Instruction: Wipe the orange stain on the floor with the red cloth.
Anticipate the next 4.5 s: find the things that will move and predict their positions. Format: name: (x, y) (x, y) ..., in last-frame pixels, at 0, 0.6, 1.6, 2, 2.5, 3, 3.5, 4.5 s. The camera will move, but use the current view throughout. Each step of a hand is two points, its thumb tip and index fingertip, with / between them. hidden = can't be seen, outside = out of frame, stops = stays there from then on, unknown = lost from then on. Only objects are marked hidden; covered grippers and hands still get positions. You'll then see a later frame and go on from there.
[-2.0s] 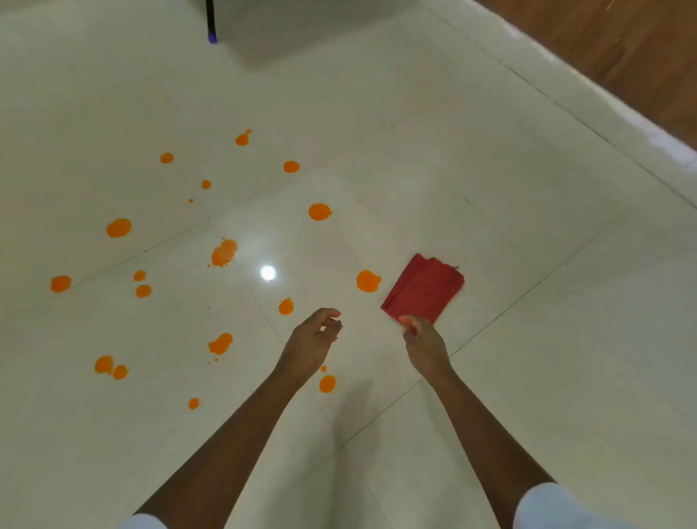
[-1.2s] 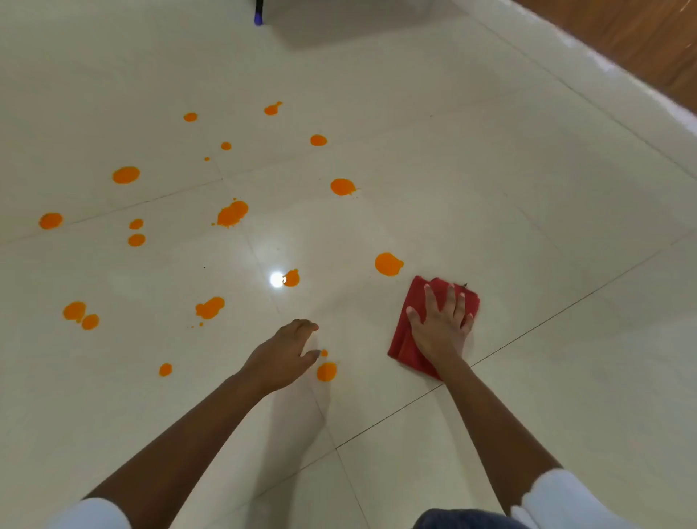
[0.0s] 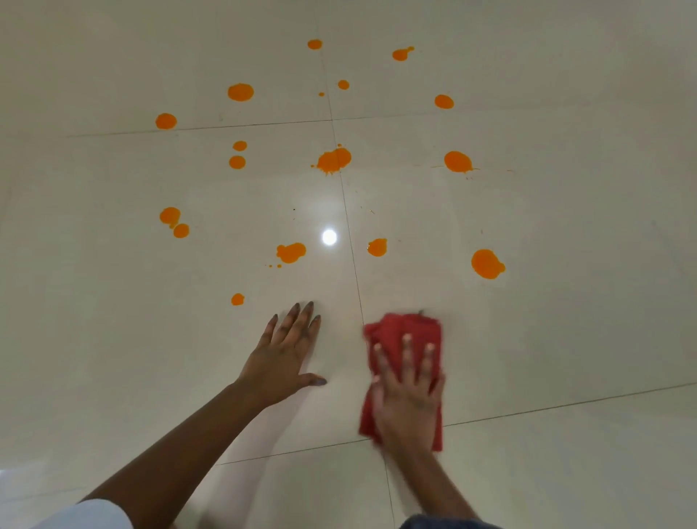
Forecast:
red cloth: (403, 381) (336, 332) (275, 340) (275, 310) (280, 307) (279, 304) (275, 291) (265, 309)
left hand: (328, 375)/(313, 318) (284, 382)/(260, 328) (216, 381)/(172, 318) (204, 375)/(157, 317) (235, 367)/(186, 305) (253, 343)/(206, 283) (252, 342)/(209, 281) (175, 374)/(143, 319)
right hand: (379, 380)/(382, 343) (316, 343)/(307, 316) (255, 351)/(250, 319) (250, 317)/(248, 290) (256, 316)/(256, 291) (257, 314)/(252, 288) (251, 306)/(244, 281) (236, 316)/(236, 288)

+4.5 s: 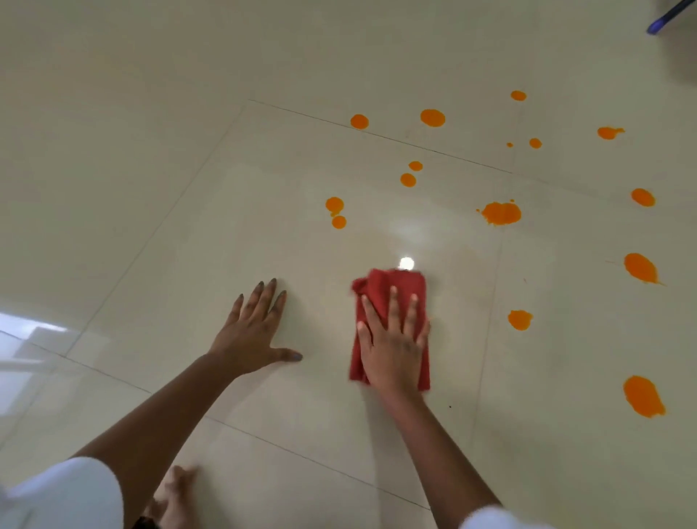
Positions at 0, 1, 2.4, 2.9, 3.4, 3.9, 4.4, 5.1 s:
red cloth: (390, 329) (316, 354) (456, 453) (463, 425) (411, 287) (361, 296) (384, 226) (297, 214)
left hand: (303, 353)/(284, 286) (263, 371)/(242, 303) (373, 413)/(358, 329) (367, 382)/(369, 304) (324, 315)/(352, 258) (279, 287)/(279, 235) (286, 274)/(281, 226) (267, 260)/(249, 219)
right hand: (362, 322)/(368, 296) (288, 362)/(286, 332) (419, 438)/(413, 399) (429, 413)/(420, 377) (376, 281)/(370, 254) (334, 292)/(338, 262) (365, 212)/(372, 194) (268, 208)/(266, 191)

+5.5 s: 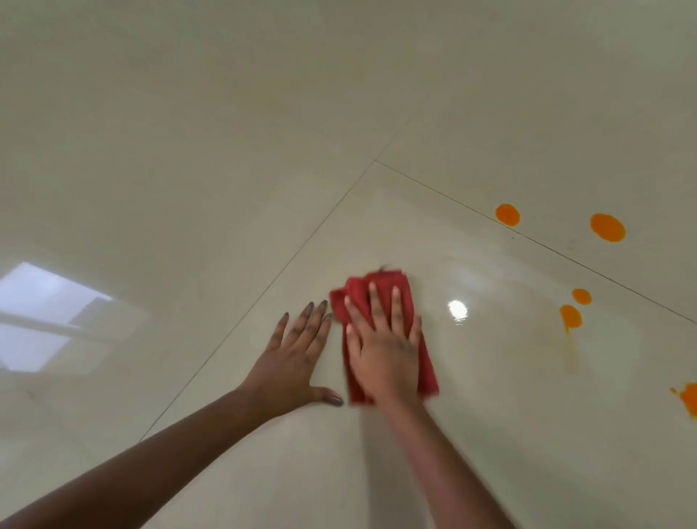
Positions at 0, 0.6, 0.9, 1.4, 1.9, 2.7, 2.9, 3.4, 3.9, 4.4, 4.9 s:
red cloth: (382, 337) (409, 270) (355, 271) (404, 314) (522, 369) (553, 342) (605, 359) (576, 345) (557, 320) (541, 284) (524, 250)
left hand: (348, 393)/(327, 314) (324, 378)/(298, 291) (324, 376)/(301, 291) (346, 378)/(327, 298) (414, 383)/(417, 301) (475, 377)/(482, 295) (474, 375)/(482, 295) (460, 336)/(475, 268) (464, 326)/(480, 255) (457, 319)/(450, 264) (466, 292)/(455, 238)
right hand: (349, 326)/(347, 298) (386, 254)/(390, 230) (323, 265)/(318, 240) (368, 305)/(370, 278) (491, 351)/(491, 321) (520, 323)/(515, 293) (584, 327)/(593, 303) (550, 316)/(549, 295) (527, 293)/(533, 273) (512, 261)/(533, 250) (565, 236)/(567, 217)

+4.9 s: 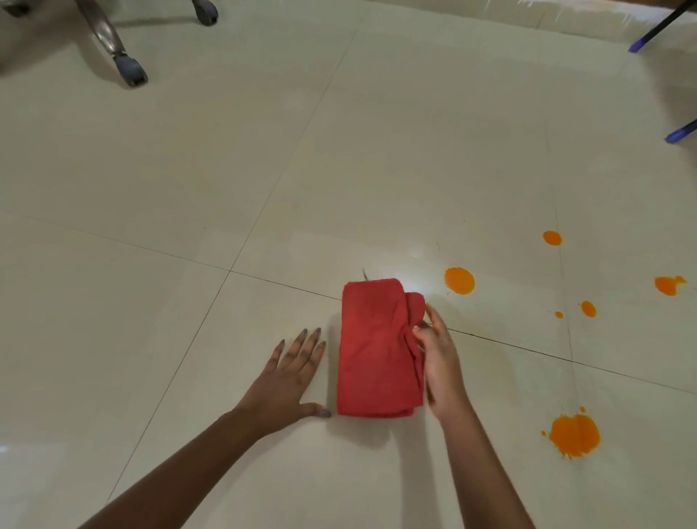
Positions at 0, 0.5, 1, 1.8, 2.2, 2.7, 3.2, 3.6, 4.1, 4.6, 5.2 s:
red cloth: (380, 348) (410, 303) (389, 319) (367, 340) (325, 327) (398, 374) (436, 332) (431, 283) (415, 293) (432, 273) (445, 271)
left hand: (336, 410)/(324, 339) (324, 384)/(311, 302) (325, 383)/(307, 300) (302, 359)/(264, 291) (304, 359)/(266, 290) (353, 365)/(318, 288) (379, 351)/(364, 275) (389, 345)/(364, 273) (372, 333)/(354, 266) (391, 301)/(371, 237) (399, 298)/(369, 235)
right hand: (409, 328)/(410, 302) (384, 300)/(390, 280) (362, 311)/(364, 289) (328, 325)/(316, 306) (282, 314)/(271, 295) (358, 357)/(347, 330) (402, 307)/(393, 284) (403, 258)/(398, 236) (384, 268)/(376, 247) (399, 250)/(390, 231) (411, 253)/(396, 236)

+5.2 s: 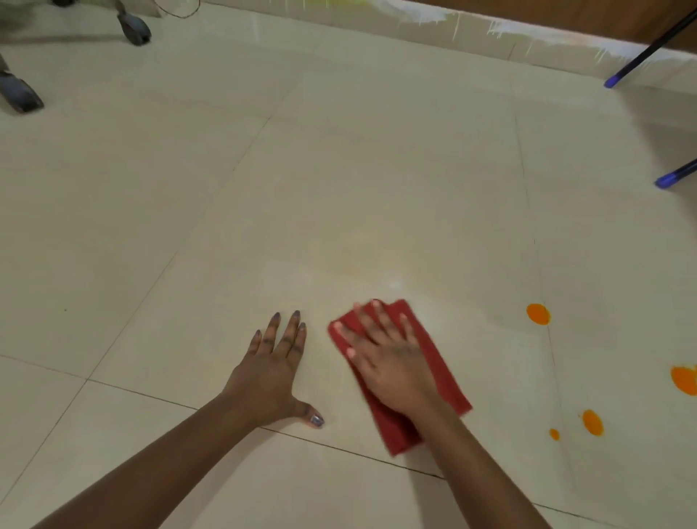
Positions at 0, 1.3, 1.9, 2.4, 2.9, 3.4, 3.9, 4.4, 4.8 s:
red cloth: (399, 374) (373, 260) (351, 504) outside outside outside outside outside outside
left hand: (330, 421)/(297, 318) (291, 381)/(263, 293) outside/(278, 390) outside/(290, 467) outside outside outside outside outside
right hand: (351, 349)/(335, 318) (342, 249)/(344, 227) (303, 502)/(297, 447) outside outside outside outside outside outside

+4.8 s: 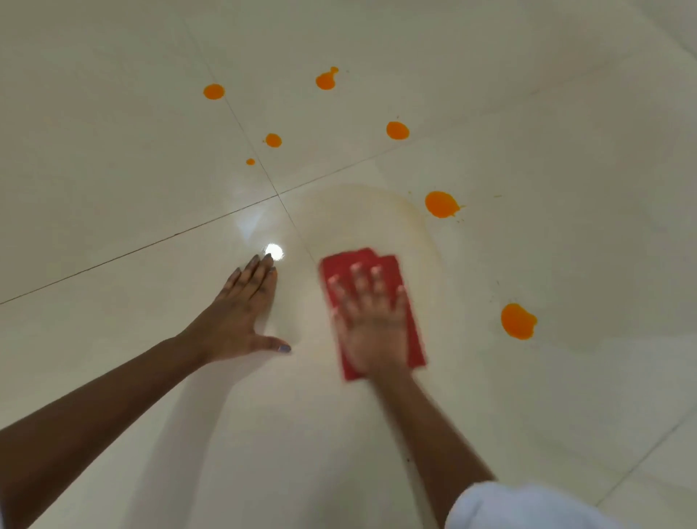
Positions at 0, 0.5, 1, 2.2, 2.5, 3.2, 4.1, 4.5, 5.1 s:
red cloth: (371, 314) (390, 340) (452, 361) (502, 329) (566, 389) (562, 274) (571, 326) (547, 248) (514, 289)
left hand: (294, 347)/(273, 261) (299, 378)/(291, 292) (342, 389)/(335, 308) (449, 348)/(421, 263) (450, 348)/(423, 266) (437, 346)/(425, 267) (435, 339)/(424, 257) (423, 328)/(409, 260) (359, 281)/(384, 227)
right hand: (340, 312)/(341, 280) (360, 334)/(366, 300) (421, 347)/(433, 317) (469, 313)/(473, 286) (539, 359)/(555, 337) (538, 256)/(549, 235) (544, 324)/(525, 299) (519, 242)/(512, 217) (486, 298)/(471, 258)

